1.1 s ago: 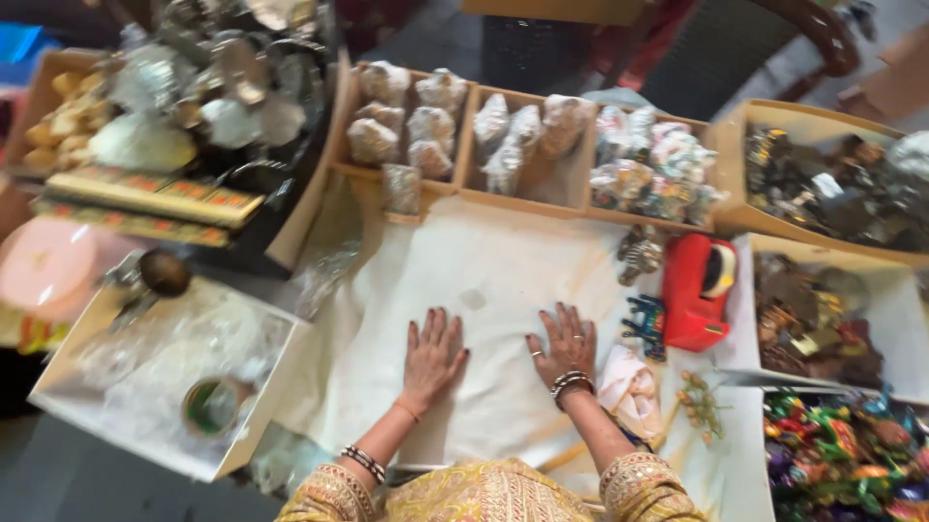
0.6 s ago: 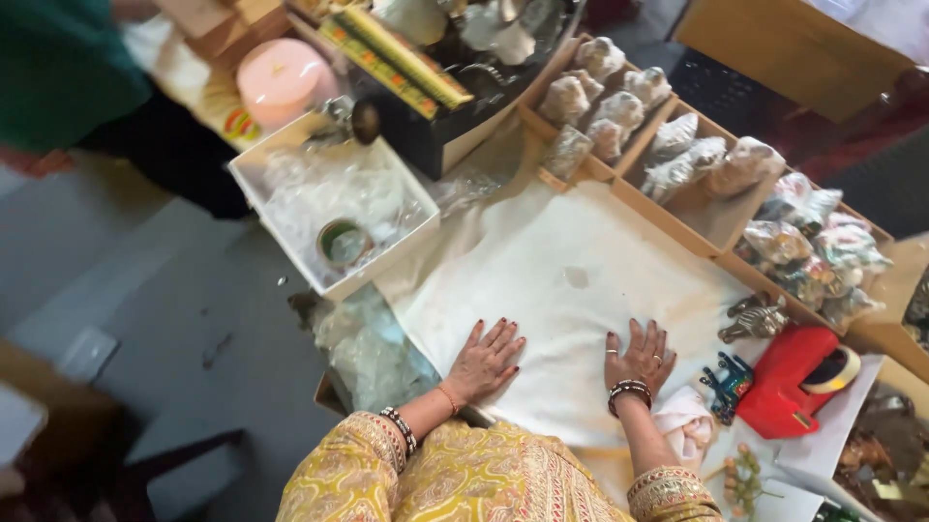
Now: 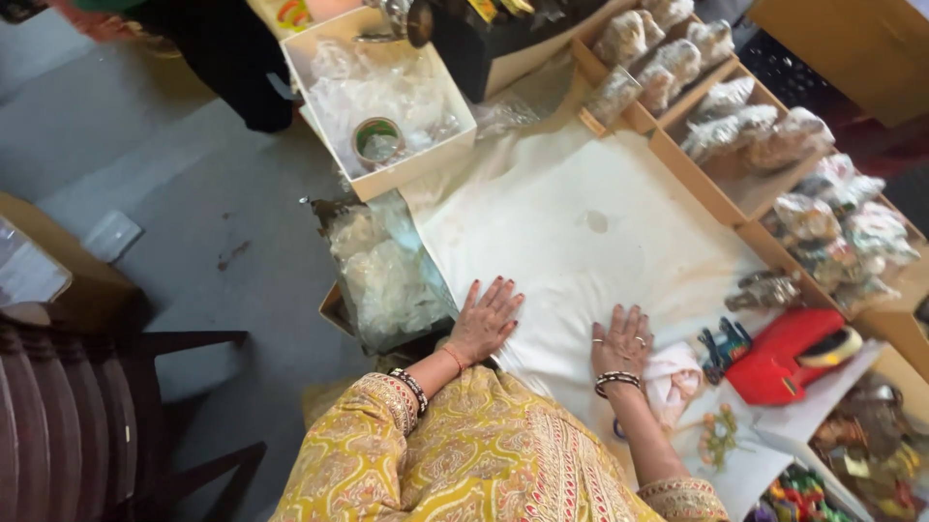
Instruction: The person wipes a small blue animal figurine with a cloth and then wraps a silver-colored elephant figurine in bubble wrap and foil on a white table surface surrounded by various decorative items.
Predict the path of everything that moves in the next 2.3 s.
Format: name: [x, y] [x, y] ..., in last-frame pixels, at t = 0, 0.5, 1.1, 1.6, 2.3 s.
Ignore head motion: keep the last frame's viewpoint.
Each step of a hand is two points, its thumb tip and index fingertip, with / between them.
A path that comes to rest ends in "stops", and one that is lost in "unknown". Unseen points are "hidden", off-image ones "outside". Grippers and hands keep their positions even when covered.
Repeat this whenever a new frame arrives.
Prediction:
white box of colorful figurines: [791, 496] [791, 496] [791, 496] outside outside
right hand: [598, 325]/[624, 305] [652, 407]/[652, 392] outside outside outside

